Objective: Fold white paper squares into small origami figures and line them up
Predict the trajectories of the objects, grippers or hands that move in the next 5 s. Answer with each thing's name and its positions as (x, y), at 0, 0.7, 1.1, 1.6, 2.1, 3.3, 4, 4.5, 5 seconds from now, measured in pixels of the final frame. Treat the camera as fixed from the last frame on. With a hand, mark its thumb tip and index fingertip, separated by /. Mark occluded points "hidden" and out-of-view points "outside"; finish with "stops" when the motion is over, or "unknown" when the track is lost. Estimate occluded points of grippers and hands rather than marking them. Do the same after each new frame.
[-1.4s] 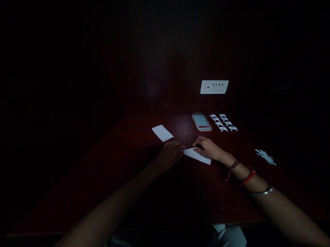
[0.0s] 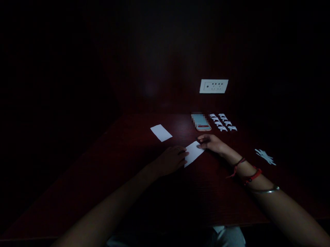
right hand: (199, 146)/(198, 140) (202, 151)/(194, 150) (203, 152)/(194, 152) (204, 153)/(193, 153) (202, 153)/(193, 152) (197, 152)/(194, 152) (198, 155)/(196, 157) (198, 147)/(195, 150) (201, 157)/(195, 158)

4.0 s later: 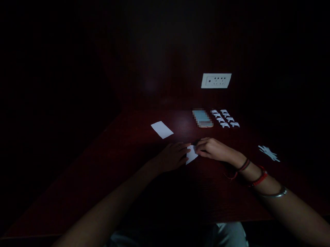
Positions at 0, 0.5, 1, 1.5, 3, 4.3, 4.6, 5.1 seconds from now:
white paper being folded: (190, 154) (190, 154) (189, 154) (189, 155) (189, 153) (185, 148) (186, 145) (189, 150)
left hand: (189, 159)/(192, 151) (188, 160)/(192, 151) (188, 160)/(191, 151) (187, 160)/(191, 152) (187, 158)/(193, 150) (183, 141)/(183, 143) (183, 139)/(184, 141) (187, 143)/(189, 144)
right hand: (199, 154)/(197, 156) (199, 146)/(196, 148) (202, 156)/(196, 156) (202, 155)/(195, 153) unknown

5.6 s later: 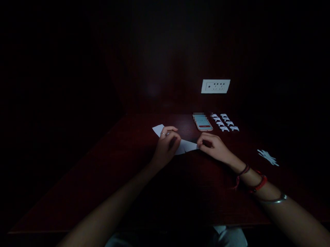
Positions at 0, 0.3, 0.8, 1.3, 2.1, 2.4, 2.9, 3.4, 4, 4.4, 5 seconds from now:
white paper being folded: (184, 147) (182, 145) (191, 164) (188, 163) (188, 165) (187, 165) (189, 167) (188, 166) (188, 165) (190, 165) (192, 166)
left hand: (179, 138)/(181, 141) (178, 148)/(180, 148) (190, 162)/(192, 162) (190, 161)/(190, 157) (189, 158)/(192, 157) (187, 157)/(190, 158) (188, 159)/(192, 161) (189, 161)/(195, 162) (187, 161)/(191, 160) (188, 165)/(193, 160) (190, 165)/(198, 160)
right hand: (202, 145)/(200, 148) (207, 140)/(205, 141) (199, 160)/(198, 156) (197, 159)/(195, 155) (196, 157)/(193, 159) (196, 157)/(192, 161) (200, 161)/(197, 163) (201, 165)/(196, 163) (208, 164)/(201, 165) (202, 162)/(198, 159) (202, 160)/(199, 160)

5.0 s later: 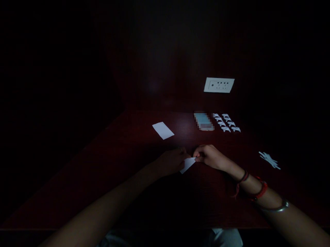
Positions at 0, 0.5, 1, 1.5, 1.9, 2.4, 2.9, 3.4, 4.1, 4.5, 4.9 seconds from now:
left hand: (185, 163)/(193, 158) (186, 162)/(192, 160) (186, 162)/(192, 159) (189, 162)/(194, 161) (188, 161)/(192, 161) (188, 161)/(189, 163) (186, 161)/(188, 161) (187, 162)/(187, 156) (187, 163)/(186, 156) (185, 163)/(183, 157) (184, 163)/(182, 157)
right hand: (197, 159)/(194, 159) (199, 158)/(196, 162) (198, 160)/(196, 159) (199, 158)/(197, 161) (198, 160)/(197, 162) (199, 161)/(194, 163) (202, 161)/(198, 164) (195, 159)/(193, 158) (190, 154)/(191, 154) (186, 154)/(191, 156) (186, 154)/(191, 155)

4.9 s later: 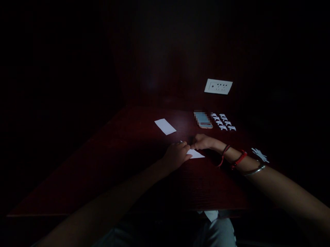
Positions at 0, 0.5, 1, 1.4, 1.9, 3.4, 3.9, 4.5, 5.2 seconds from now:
right hand: (191, 148)/(196, 150) (191, 148)/(195, 148) (199, 151)/(197, 150) (201, 152)/(194, 152) (201, 154)/(193, 153) (202, 156)/(194, 153) (203, 155)/(196, 153) (190, 151)/(193, 151) (191, 150)/(195, 151)

